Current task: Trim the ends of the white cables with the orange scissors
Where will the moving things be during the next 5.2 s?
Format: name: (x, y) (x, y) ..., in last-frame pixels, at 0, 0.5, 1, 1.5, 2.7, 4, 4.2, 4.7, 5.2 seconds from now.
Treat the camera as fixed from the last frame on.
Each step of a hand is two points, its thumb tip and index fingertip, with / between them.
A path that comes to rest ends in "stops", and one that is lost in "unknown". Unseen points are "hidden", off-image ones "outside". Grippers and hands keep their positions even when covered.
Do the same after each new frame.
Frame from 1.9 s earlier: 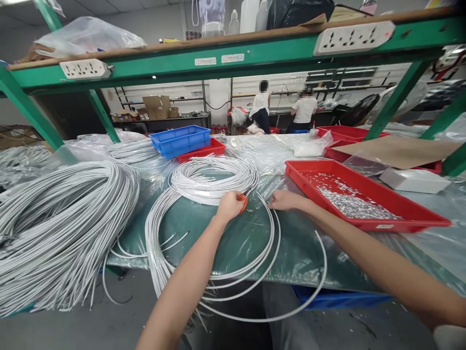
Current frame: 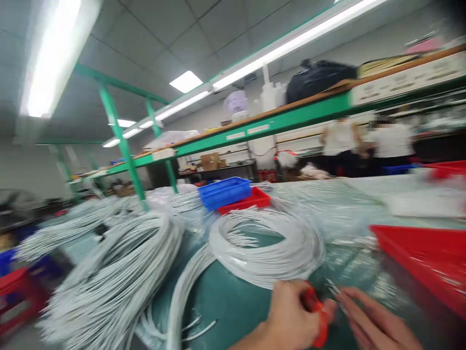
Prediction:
orange scissors: (318, 313) (321, 305) (325, 317) (325, 318) (324, 318) (324, 321) stops
left hand: (335, 310)/(316, 315) (335, 301)/(315, 312) (346, 320)/(314, 320) (348, 323)/(313, 320) (351, 325)/(321, 330) (357, 331)/(330, 339) (357, 334)/(327, 339) (359, 332)/(336, 344) (361, 331)/(343, 348)
right hand: (339, 297)/(336, 303) (349, 307)/(354, 323) (343, 291)/(344, 302) (342, 293)/(343, 307) (340, 293)/(344, 311) (341, 299)/(346, 313) (341, 300)/(345, 319) (345, 303)/(349, 314) (348, 301)/(355, 315)

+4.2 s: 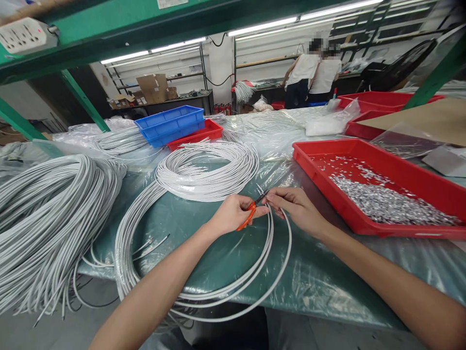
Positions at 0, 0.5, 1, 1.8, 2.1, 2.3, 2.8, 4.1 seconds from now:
orange scissors: (250, 211) (249, 212) (250, 211) (244, 202) stops
white cable: (267, 291) (266, 292) (265, 294) (266, 304) (267, 303) (267, 303) (265, 301) (264, 309)
left hand: (269, 212)/(249, 220) (271, 210)/(254, 221) (272, 209)/(258, 222) (267, 200)/(259, 204) stops

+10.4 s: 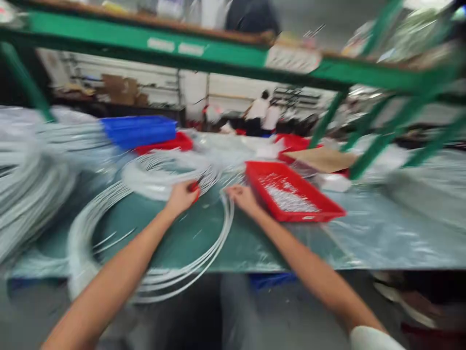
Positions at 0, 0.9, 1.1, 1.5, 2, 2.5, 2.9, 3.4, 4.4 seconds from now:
orange scissors: (195, 189) (201, 202) (202, 203) (203, 204) (207, 207) stops
white cable: hidden (222, 289) (225, 284) (234, 267) (234, 267) hidden hidden hidden hidden
left hand: (200, 193)/(197, 199) (207, 201)/(200, 207) (209, 202)/(205, 207) (214, 203)/(201, 207) (219, 209)/(204, 212) (219, 209)/(205, 214) stops

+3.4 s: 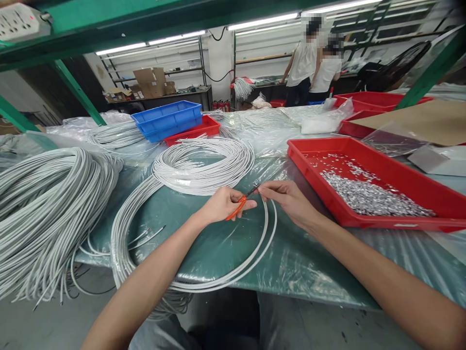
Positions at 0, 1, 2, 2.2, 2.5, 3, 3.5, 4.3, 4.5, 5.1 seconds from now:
orange scissors: (240, 204) (240, 206) (237, 206) (236, 206) (233, 195) (236, 196) stops
white cable: (252, 267) (256, 274) (252, 275) (250, 276) (250, 277) (252, 283) (250, 284) (250, 287) stops
left hand: (259, 206)/(240, 214) (260, 207)/(240, 213) (258, 206)/(244, 216) (258, 204)/(245, 217) (253, 191)/(245, 199) (256, 194)/(249, 196) (253, 197)/(247, 196) (254, 197)/(250, 196) (255, 198)/(251, 195) (256, 198)/(250, 199)
right hand: (257, 189)/(263, 200) (256, 191)/(258, 202) (260, 191)/(256, 195) (260, 190)/(257, 194) (258, 191)/(258, 197) (254, 196)/(252, 201) (250, 193)/(251, 203) (248, 193)/(252, 207) (249, 193)/(254, 207) (250, 194)/(261, 210)

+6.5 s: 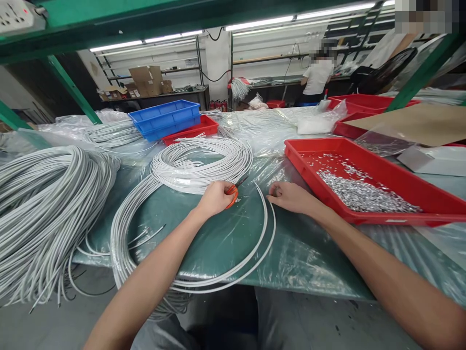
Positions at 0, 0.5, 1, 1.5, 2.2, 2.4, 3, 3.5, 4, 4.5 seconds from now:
white cable: (253, 266) (260, 268) (260, 273) (260, 273) hidden hidden hidden hidden hidden hidden
white cable: (245, 260) (245, 260) (251, 262) (251, 267) (254, 276) (255, 277) (255, 282) (260, 282) (258, 283) (254, 277)
left hand: (236, 195)/(229, 200) (235, 196)/(230, 200) (234, 196)/(227, 199) (234, 197)/(227, 199) (247, 183)/(240, 186) (247, 183)/(241, 186) (243, 196)/(240, 201) (248, 195)/(243, 198) (255, 197)/(250, 198) (253, 199)/(233, 204)
right hand: (268, 197)/(273, 197) (276, 200)/(274, 200) (264, 200)/(268, 201) (260, 196)/(264, 199) (253, 199)/(249, 205) (252, 196)/(249, 205) (245, 194)/(247, 199) (248, 192)/(251, 201) (248, 194)/(251, 203) (258, 182)/(256, 187)

